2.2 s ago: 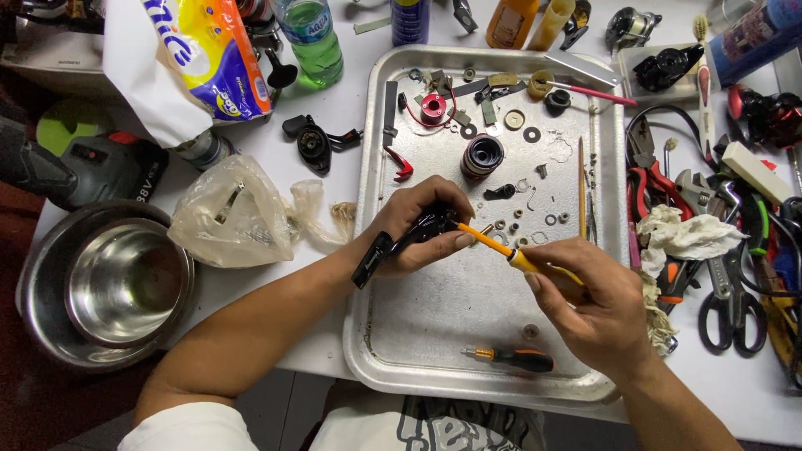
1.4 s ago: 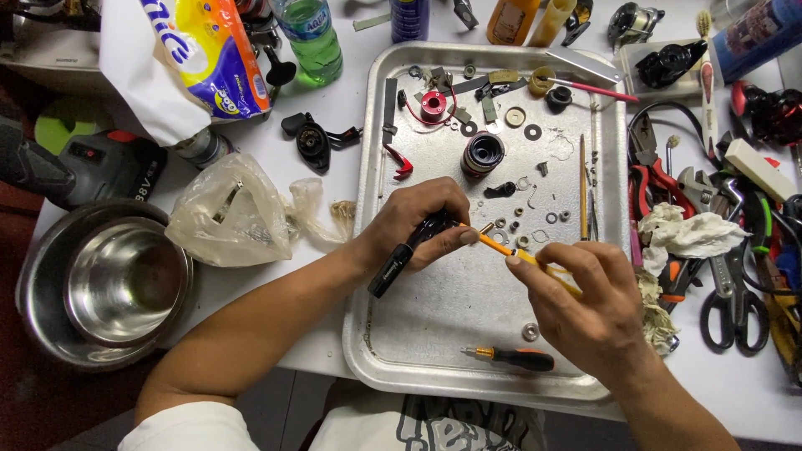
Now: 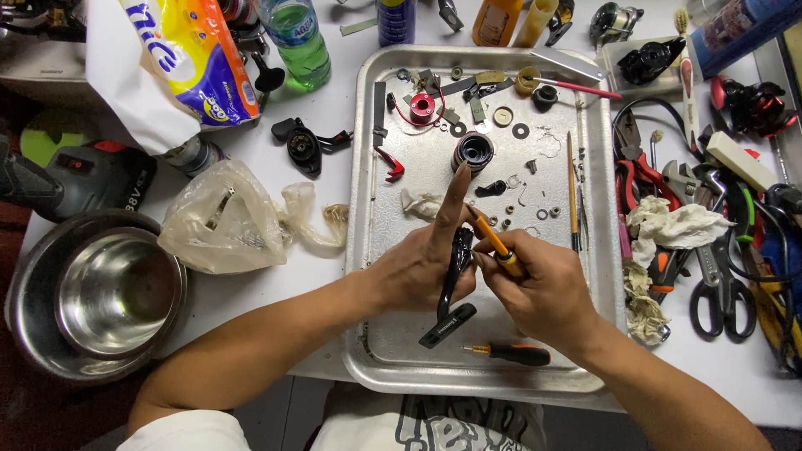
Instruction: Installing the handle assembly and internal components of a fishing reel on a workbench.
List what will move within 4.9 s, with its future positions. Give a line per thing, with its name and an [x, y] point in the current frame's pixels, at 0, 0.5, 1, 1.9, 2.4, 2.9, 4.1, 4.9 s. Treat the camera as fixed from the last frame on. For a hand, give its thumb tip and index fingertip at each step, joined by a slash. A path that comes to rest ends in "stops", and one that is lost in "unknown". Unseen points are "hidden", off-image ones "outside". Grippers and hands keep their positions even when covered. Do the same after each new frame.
black fishing reel body: [456, 268] [436, 266] [427, 265] [437, 270] [438, 272] [428, 260] [418, 241] [438, 265]
yellow screwdriver handle: [511, 263] [541, 262] [543, 267] [541, 272] [535, 271] [541, 274] [543, 271] [534, 269]
orange screwdriver shaft: [487, 231] [529, 216] [532, 222] [529, 234] [515, 232] [529, 234] [529, 232] [518, 233]
tiny metal screw: hidden [493, 254] [493, 259] [495, 265] [494, 263] [491, 263] [474, 238] [491, 259]
left hand: [469, 266]/[465, 176] [482, 260]/[489, 226] [486, 250]/[493, 250] [492, 258]/[492, 263] [488, 259]/[491, 261] [485, 254]/[492, 263] [467, 228]/[470, 247] [488, 254]/[490, 259]
right hand: [486, 263]/[480, 247] [502, 264]/[500, 257] [509, 270]/[503, 260] [503, 267]/[505, 262] [504, 272]/[499, 265] [508, 274]/[505, 261] [512, 270]/[504, 261] [503, 270]/[501, 261]

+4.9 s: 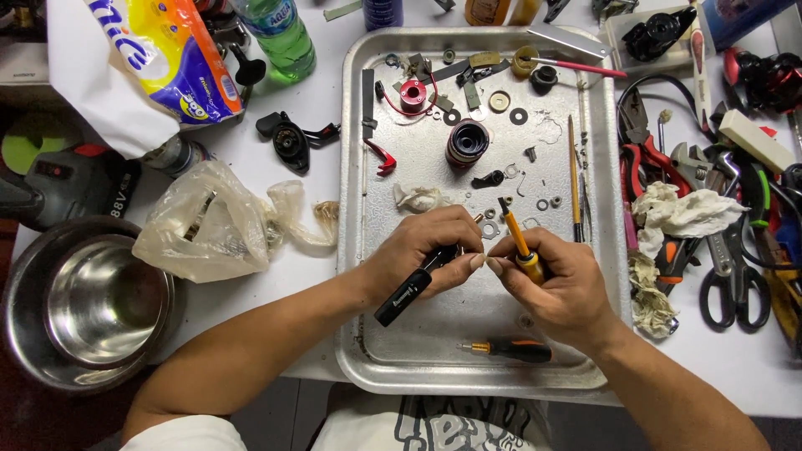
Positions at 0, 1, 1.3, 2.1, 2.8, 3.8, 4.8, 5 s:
black fishing reel body: [429, 267] [410, 375] [409, 368] [378, 254] [402, 219] [418, 240] [432, 252] [424, 243]
yellow screwdriver handle: [531, 267] [384, 200] [382, 193] [514, 285] [508, 254] [520, 258] [510, 259] [498, 245]
orange screwdriver shaft: [514, 229] [354, 169] [352, 162] [476, 251] [456, 228] [547, 198] [641, 157] [573, 199]
left hand: [481, 254]/[483, 258] [478, 358]/[470, 342] [466, 360]/[464, 338] [427, 231]/[435, 232] [399, 163]/[447, 186] [473, 230]/[486, 225] [493, 274]/[504, 271] [485, 260]/[498, 250]
right hand: [498, 268]/[496, 258] [361, 206]/[369, 215] [357, 200]/[365, 209] [484, 310]/[463, 267] [492, 276]/[468, 227] [529, 222]/[503, 225] [631, 174]/[617, 167] [594, 196]/[578, 178]

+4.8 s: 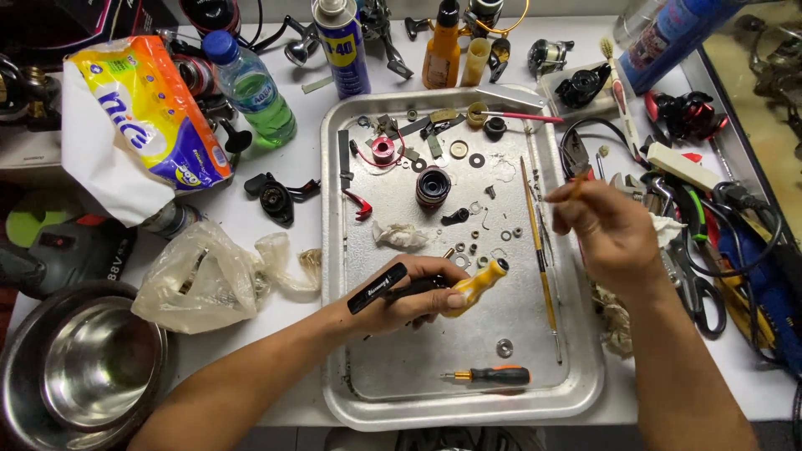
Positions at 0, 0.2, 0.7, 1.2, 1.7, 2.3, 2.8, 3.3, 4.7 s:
black fishing reel body: [407, 287] [400, 280] [401, 283] [410, 299] [414, 313] [428, 323] [423, 314] [379, 261] [378, 267]
yellow screwdriver handle: [476, 287] [466, 276] [467, 282] [468, 299] [473, 302] [461, 313] [463, 300] [508, 267] [498, 296]
orange screwdriver shaft: [575, 190] [526, 230] [530, 241] [517, 275] [531, 280] [489, 301] [485, 277] [517, 216] [433, 280]
left hand: [461, 301]/[473, 299] [453, 290]/[467, 280] [454, 295]/[468, 289] [459, 315]/[462, 308] [463, 322]/[472, 296] [459, 322]/[463, 304] [456, 315]/[459, 297] [376, 213]/[433, 228] [433, 292]/[417, 217]
right hand: [570, 205]/[558, 200] [543, 226]/[526, 212] [545, 233]/[524, 224] [539, 267]/[512, 263] [557, 315]/[546, 244] [473, 293]/[500, 307] [456, 305]/[479, 286] [490, 272]/[498, 257] [486, 308]/[477, 276]

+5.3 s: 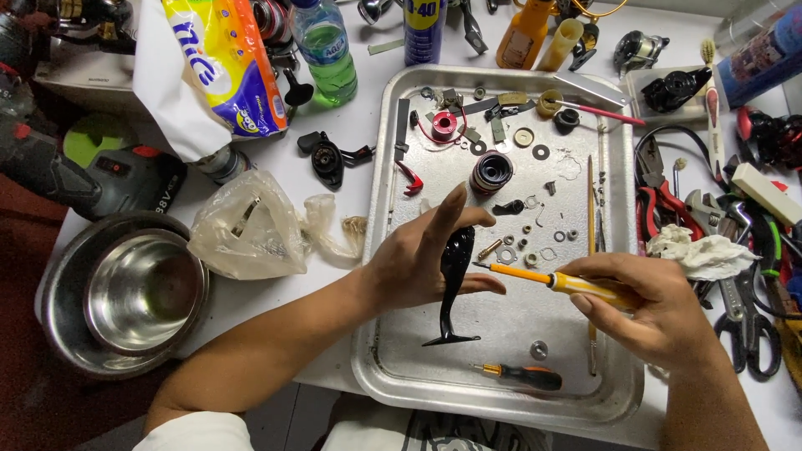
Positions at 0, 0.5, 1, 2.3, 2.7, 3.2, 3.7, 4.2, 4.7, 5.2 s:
black fishing reel body: [455, 266] [459, 289] [464, 277] [463, 310] [461, 311] [446, 265] [446, 260] [444, 242] [445, 249] [440, 241]
yellow screwdriver handle: [594, 291] [597, 288] [604, 285] [616, 302] [616, 305] [619, 296] [613, 293] [592, 291] [570, 289] [589, 282]
orange screwdriver shaft: [516, 272] [521, 270] [528, 265] [541, 297] [541, 301] [545, 282] [536, 276] [515, 268] [499, 269] [516, 255]
left hand: [499, 296]/[454, 197] [488, 253]/[479, 227] [502, 299]/[465, 197] [503, 373]/[478, 210] [491, 373]/[486, 199] [424, 244]/[501, 187] [414, 227]/[506, 206] [473, 268]/[498, 214] [495, 286]/[499, 228] [444, 208]/[490, 217]
right hand: [576, 300]/[565, 273] [582, 296]/[569, 272] [587, 292]/[576, 269] [607, 314]/[585, 285] [608, 317]/[586, 286] [609, 304]/[588, 281] [601, 300]/[589, 276] [579, 297]/[570, 274] [557, 297]/[548, 274] [574, 286]/[568, 266]

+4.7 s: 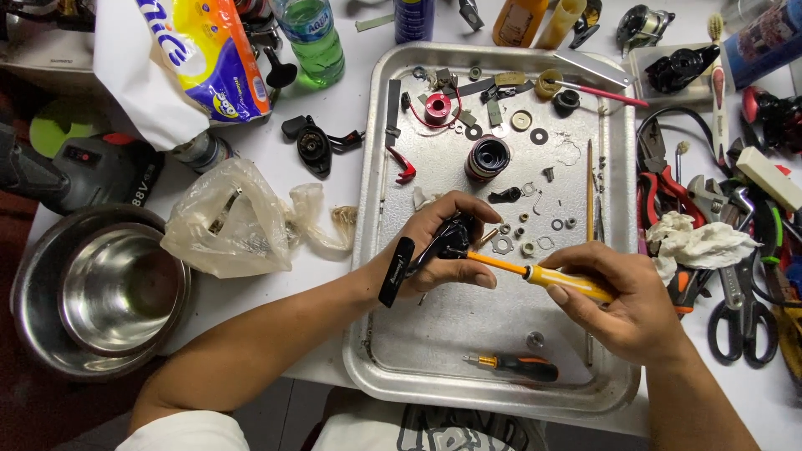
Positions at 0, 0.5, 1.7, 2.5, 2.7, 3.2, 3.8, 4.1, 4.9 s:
black fishing reel body: [439, 243] [433, 236] [417, 233] [424, 234] [423, 233] [429, 235] [433, 249] [433, 249] [442, 257]
yellow screwdriver handle: [569, 283] [588, 275] [560, 278] [524, 278] [540, 289] [576, 278] [577, 283] [577, 284] [571, 278]
orange screwdriver shaft: [495, 262] [512, 247] [491, 250] [486, 255] [488, 256] [510, 243] [505, 247] [506, 247] [512, 247]
left hand: [491, 282]/[495, 221] [437, 201]/[486, 209] [449, 203]/[478, 207] [463, 204]/[478, 215] [462, 201]/[479, 217] [484, 236]/[485, 185] [486, 251]/[487, 200] [486, 251]/[488, 200] [492, 255]/[502, 212]
right hand: [555, 292]/[546, 267] [573, 280]/[566, 258] [541, 292]/[544, 263] [528, 296]/[520, 267] [521, 285]/[518, 285] [552, 289]/[554, 251] [551, 294]/[550, 257] [549, 293]/[548, 258] [558, 272]/[556, 259]

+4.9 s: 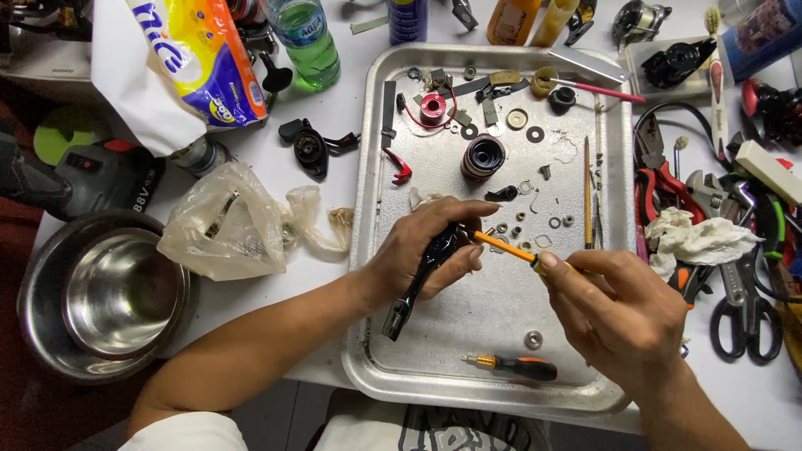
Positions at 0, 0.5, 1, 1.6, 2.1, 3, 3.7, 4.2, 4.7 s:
black fishing reel body: [432, 256] [414, 219] [427, 224] [427, 243] [428, 247] [418, 246] [422, 243] [423, 248] [418, 241]
yellow screwdriver handle: [561, 274] [573, 269] [583, 273] [562, 281] [555, 284] [561, 288] [560, 291] [569, 279] [561, 275]
orange screwdriver shaft: [503, 244] [500, 235] [511, 241] [492, 260] [486, 261] [492, 263] [489, 264] [495, 261] [485, 254]
left hand: [482, 253]/[491, 209] [450, 213]/[466, 197] [458, 235]/[474, 200] [481, 274]/[479, 226] [484, 276]/[479, 229] [484, 252]/[457, 236] [482, 244]/[457, 233] [483, 246]/[453, 239] [476, 231]/[450, 226]
right hand: [549, 268]/[545, 256] [541, 276]/[552, 248] [556, 283]/[562, 254] [541, 292]/[540, 266] [531, 296]/[533, 270] [553, 291]/[546, 247] [538, 313]/[543, 260] [560, 285]/[571, 258] [573, 276]/[568, 244]

